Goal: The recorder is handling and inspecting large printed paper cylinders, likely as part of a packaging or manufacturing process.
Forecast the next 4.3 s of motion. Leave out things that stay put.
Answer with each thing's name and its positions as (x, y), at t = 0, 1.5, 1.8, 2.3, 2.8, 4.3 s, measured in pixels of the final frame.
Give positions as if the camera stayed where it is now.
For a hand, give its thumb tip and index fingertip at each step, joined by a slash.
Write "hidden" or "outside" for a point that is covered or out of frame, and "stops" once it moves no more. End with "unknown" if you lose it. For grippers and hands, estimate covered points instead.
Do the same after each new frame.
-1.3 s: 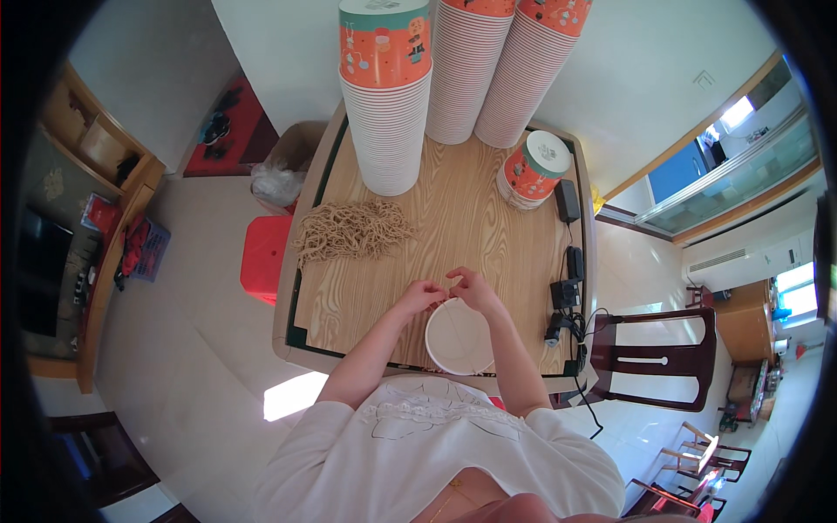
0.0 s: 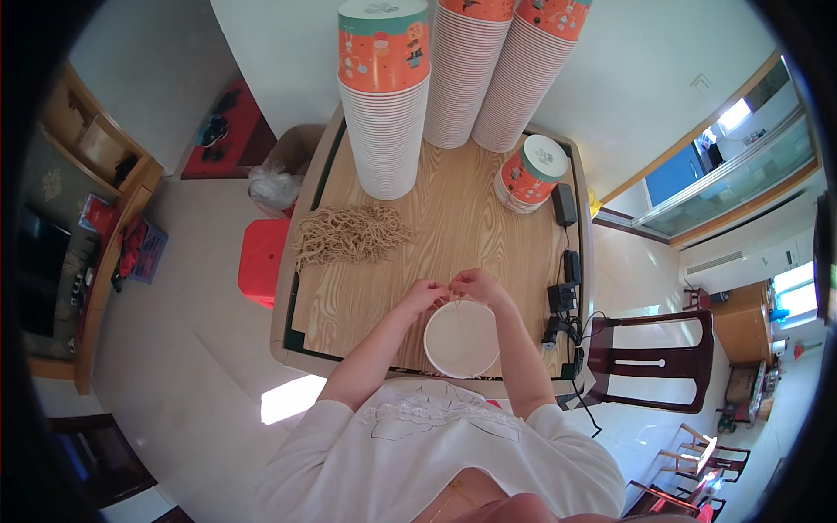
orange printed paper bucket: (462, 339) (461, 338) (462, 340) (461, 340) (462, 341) (447, 322)
piece of tan twine: (454, 301) (448, 300) (453, 308) (450, 309) (452, 310) (441, 318)
left hand: (451, 290)/(449, 293) (439, 294)/(439, 292) (450, 295)/(451, 296) (449, 291)/(448, 291) (450, 289)/(450, 290) (414, 318)/(416, 301)
right hand: (454, 287)/(454, 289) (460, 294)/(461, 295) (463, 291)/(462, 296) (458, 292)/(460, 299) (456, 294)/(459, 299) (437, 322)/(437, 298)

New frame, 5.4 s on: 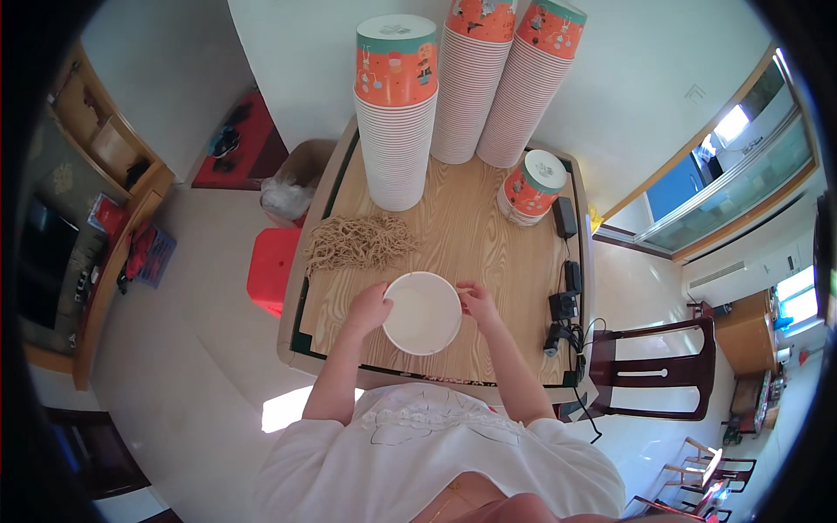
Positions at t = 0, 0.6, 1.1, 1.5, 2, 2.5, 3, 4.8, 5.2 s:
orange printed paper bucket: (421, 314) (421, 279) (504, 219) (560, 171) (551, 160) (539, 162) (536, 166) (537, 173) (538, 173)
left hand: (384, 302)/(389, 288) (389, 272)/(381, 250) (489, 250)/(465, 229) (552, 208)/(550, 203) (555, 205)/(552, 205) (562, 216)/(556, 215) (534, 241)/(532, 241) (511, 215)/(509, 219) (516, 216)/(512, 219)
right hand: (458, 293)/(458, 286) (467, 285)/(463, 284) (526, 256)/(529, 253) (579, 195)/(579, 193) (583, 182)/(581, 178) (580, 176)/(576, 172) (575, 178)/(571, 174) (544, 187)/(541, 180) (544, 189)/(540, 182)

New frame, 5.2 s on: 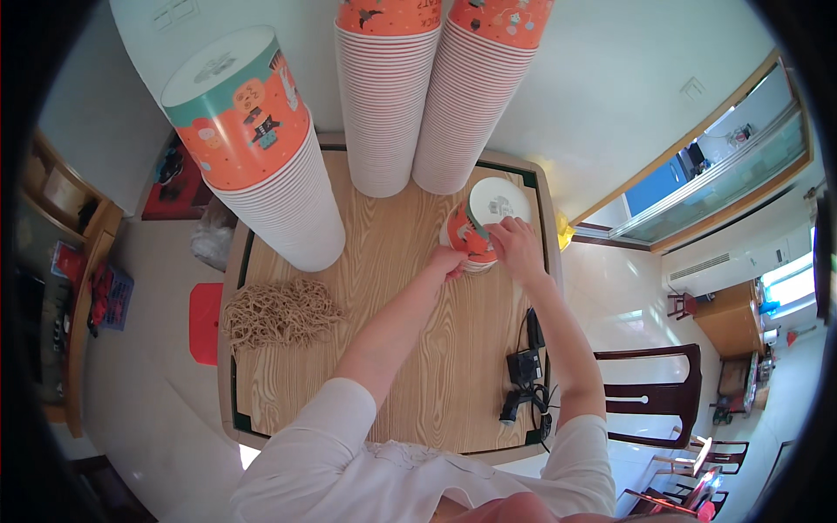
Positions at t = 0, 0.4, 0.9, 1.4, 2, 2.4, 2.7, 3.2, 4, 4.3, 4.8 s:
orange printed paper bucket: (238, 110) (238, 110) (238, 110) (238, 110) (238, 110) (238, 110) (238, 111) (217, 90) (335, 391) (338, 407) (364, 415)
left hand: (466, 258)/(462, 262) (453, 261)/(447, 270) (457, 258)/(457, 260) (440, 266)/(440, 264) (309, 337)/(311, 336) (237, 233)/(237, 226) (214, 163)/(217, 161) (196, 139)/(205, 138) (281, 331)/(301, 343) (300, 372)/(322, 380) (336, 392)/(336, 378)
right hand: (497, 239)/(492, 230) (483, 259)/(483, 252) (468, 271)/(466, 262) (471, 274)/(469, 262) (469, 267)/(470, 259) (381, 200)/(379, 187) (334, 134)/(332, 131) (320, 106)/(319, 116) (423, 337)/(413, 334) (411, 402)/(400, 404) (413, 391)/(403, 383)

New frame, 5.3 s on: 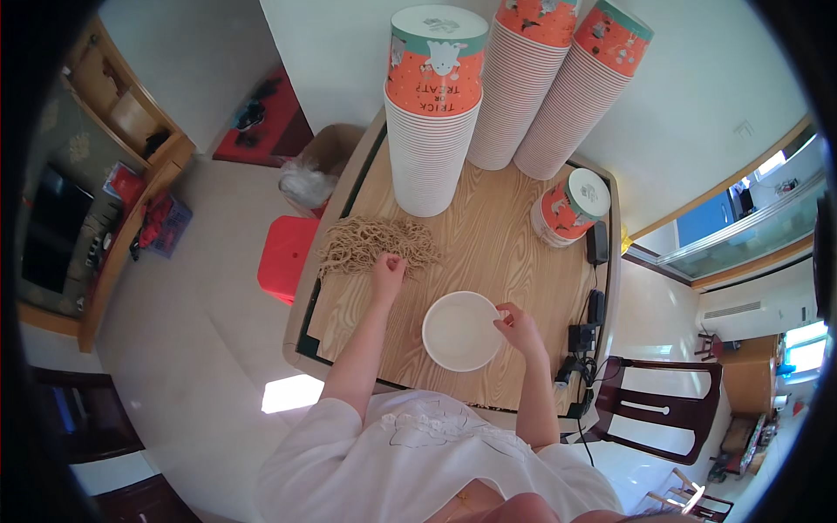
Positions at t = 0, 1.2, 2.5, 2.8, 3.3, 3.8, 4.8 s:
orange printed paper bucket: (463, 331) (460, 347) (460, 355) (460, 355) (460, 355) (460, 355) (458, 340)
piece of tan twine: hidden (421, 342) (444, 317) (447, 321) (457, 324) (457, 326) (483, 312)
left hand: (407, 262)/(401, 262) (418, 349)/(417, 347) (450, 340)/(453, 304) (447, 329)/(449, 316) (444, 327)/(444, 325) (453, 330)/(451, 327) (478, 315)/(476, 314)
right hand: (499, 323)/(501, 310) (437, 326)/(425, 328) (446, 325)/(443, 314) (458, 327)/(453, 320) (475, 319)/(472, 315) (464, 325)/(463, 328) (500, 312)/(496, 307)

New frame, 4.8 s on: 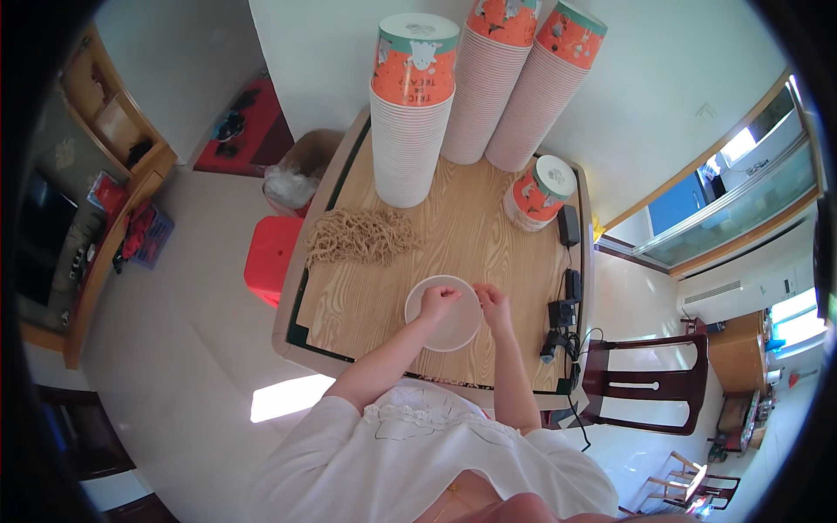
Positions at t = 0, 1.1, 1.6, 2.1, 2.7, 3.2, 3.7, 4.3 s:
orange printed paper bucket: (443, 314) (438, 316) (431, 311) (430, 324) (448, 346) stops
right hand: (480, 290)/(476, 286) (472, 292)/(466, 290) (468, 294)/(465, 295) (473, 285)/(472, 286) (460, 290)/(460, 290) (462, 289)/(460, 292) (466, 289)/(466, 289) (465, 290)/(468, 303)

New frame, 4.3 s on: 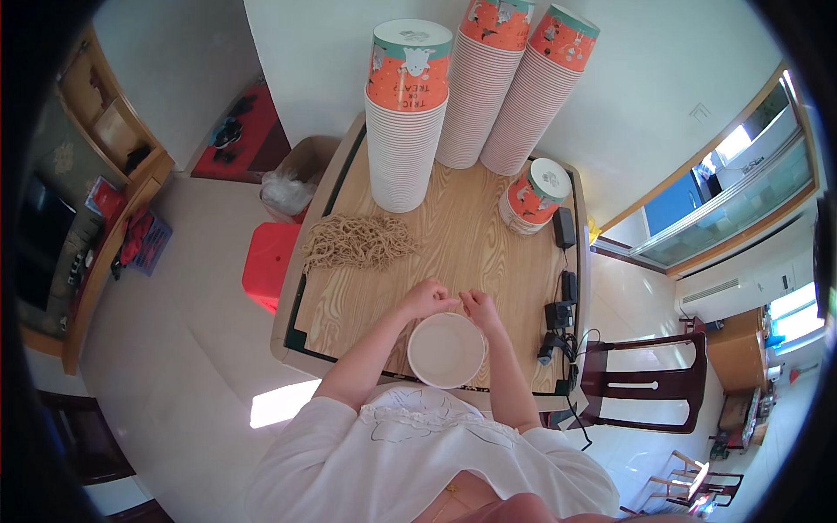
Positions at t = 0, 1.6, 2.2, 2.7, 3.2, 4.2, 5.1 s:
piece of tan twine: (459, 302) (436, 312) (433, 309) (435, 309) (452, 309) (443, 310) (442, 307)
left hand: (453, 304)/(442, 305) (427, 319)/(422, 314) (422, 317)/(422, 311) (428, 322)/(428, 318) (440, 318)/(450, 314) (442, 305)/(442, 311) (441, 306)/(443, 307)
right hand: (461, 294)/(465, 306) (446, 300)/(448, 305) (440, 302)/(444, 305) (441, 303)/(445, 306) (453, 302)/(456, 309) (450, 308)/(452, 309) (449, 311)/(450, 306)

